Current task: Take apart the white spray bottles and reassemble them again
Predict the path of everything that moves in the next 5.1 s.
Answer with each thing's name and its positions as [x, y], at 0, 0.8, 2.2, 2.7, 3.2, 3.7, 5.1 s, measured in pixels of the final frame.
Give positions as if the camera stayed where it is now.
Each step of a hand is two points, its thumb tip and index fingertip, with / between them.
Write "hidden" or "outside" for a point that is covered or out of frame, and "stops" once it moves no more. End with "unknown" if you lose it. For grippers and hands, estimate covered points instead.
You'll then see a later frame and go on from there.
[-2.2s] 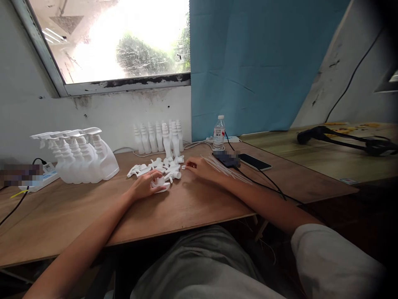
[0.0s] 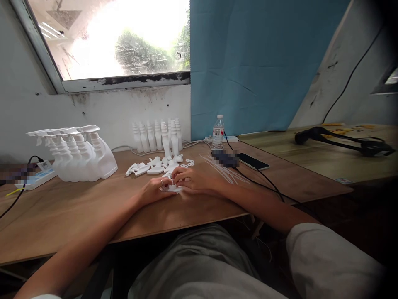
thin white dip tube: hidden hidden [183, 165] [188, 148] [190, 150] [187, 148] [178, 146]
left hand: [174, 195]/[172, 187] [175, 193]/[176, 185] [175, 193]/[172, 184] [176, 194]/[169, 182] [175, 194]/[169, 184] [175, 194]/[172, 186] [173, 191]/[169, 179]

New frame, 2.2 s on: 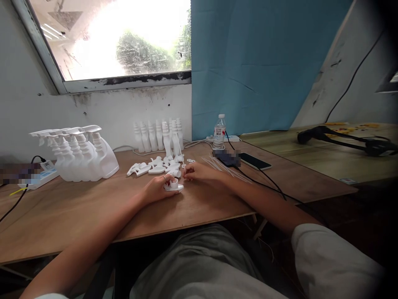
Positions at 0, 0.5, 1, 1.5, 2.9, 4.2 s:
thin white dip tube: [184, 164] [190, 148] [192, 150] [189, 148] [180, 146] [171, 163]
left hand: [176, 193]/[174, 183] [177, 194]/[171, 182] [177, 194]/[171, 184] [177, 193]/[174, 186] [175, 191]/[170, 178] [174, 148]/[167, 142]
right hand: [183, 178]/[184, 178] [174, 177]/[176, 177] [175, 178]/[176, 178] [175, 176]/[177, 177] [173, 180]/[177, 182] [174, 198]/[173, 183]

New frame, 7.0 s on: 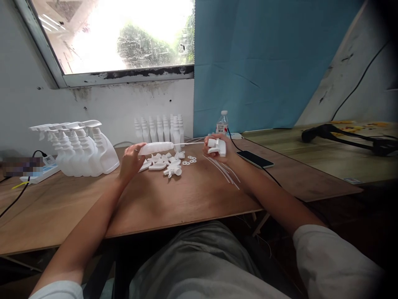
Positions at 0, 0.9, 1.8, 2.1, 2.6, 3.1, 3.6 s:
white trigger spray head: [218, 147] [199, 144] [193, 117] [185, 120] stops
white spray bottle body: [155, 149] [168, 153] [187, 164] stops
left hand: [143, 155]/[146, 145] [158, 161]/[161, 149] [185, 177]/[178, 163] [175, 153]/[172, 146] [183, 119]/[182, 115] [179, 122]/[175, 122] [180, 124]/[172, 126]
right hand: [212, 134]/[207, 141] [206, 151]/[199, 140] [193, 128]/[185, 129] [184, 131]/[181, 131] [182, 131]/[180, 132] [183, 132]/[180, 131] [179, 133]/[181, 130]

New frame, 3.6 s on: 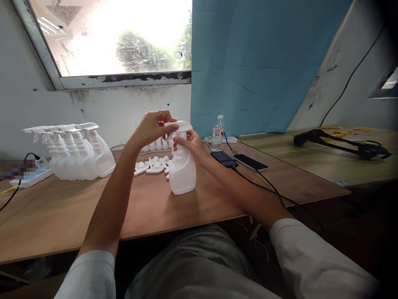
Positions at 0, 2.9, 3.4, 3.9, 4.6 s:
white trigger spray head: [180, 126] [182, 128] [182, 128] [182, 128] [138, 133]
white spray bottle body: [183, 169] [185, 172] [185, 173] [186, 173] [152, 176]
right hand: [177, 138]/[179, 134] [170, 143]/[177, 142] [173, 144]/[177, 142] [173, 145]/[177, 143] [173, 151]/[171, 148]

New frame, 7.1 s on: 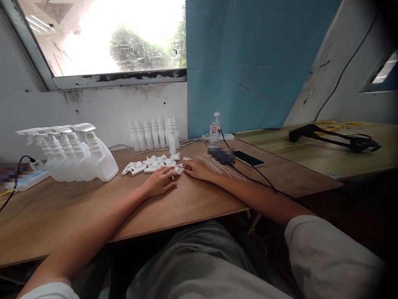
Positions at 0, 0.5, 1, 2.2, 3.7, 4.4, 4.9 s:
white trigger spray head: [175, 171] [173, 174] [174, 175] [176, 179] stops
left hand: [176, 183]/[178, 175] [171, 178]/[177, 170] [171, 175]/[175, 171] [175, 181]/[174, 174] stops
right hand: [185, 170]/[184, 170] [183, 171]/[181, 171] [183, 165]/[183, 167] [180, 178]/[177, 177] [179, 180]/[176, 178] [179, 180]/[171, 176] [193, 161]/[193, 161]

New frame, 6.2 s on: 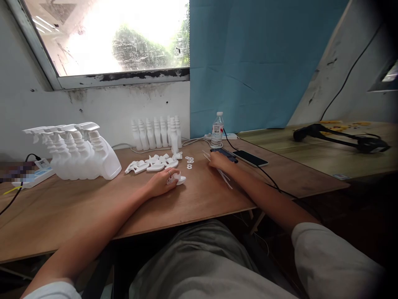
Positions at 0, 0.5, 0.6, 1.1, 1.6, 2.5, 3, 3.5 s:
thin white dip tube: [218, 170] [206, 162] [201, 161] [191, 154] [205, 143] [179, 144] stops
right hand: [212, 165]/[211, 161] [200, 154]/[201, 155] [198, 153]/[198, 152] [192, 160]/[191, 161] [182, 167]/[180, 168] [179, 172]/[181, 174] [177, 169]/[181, 172] [176, 172]/[183, 173]

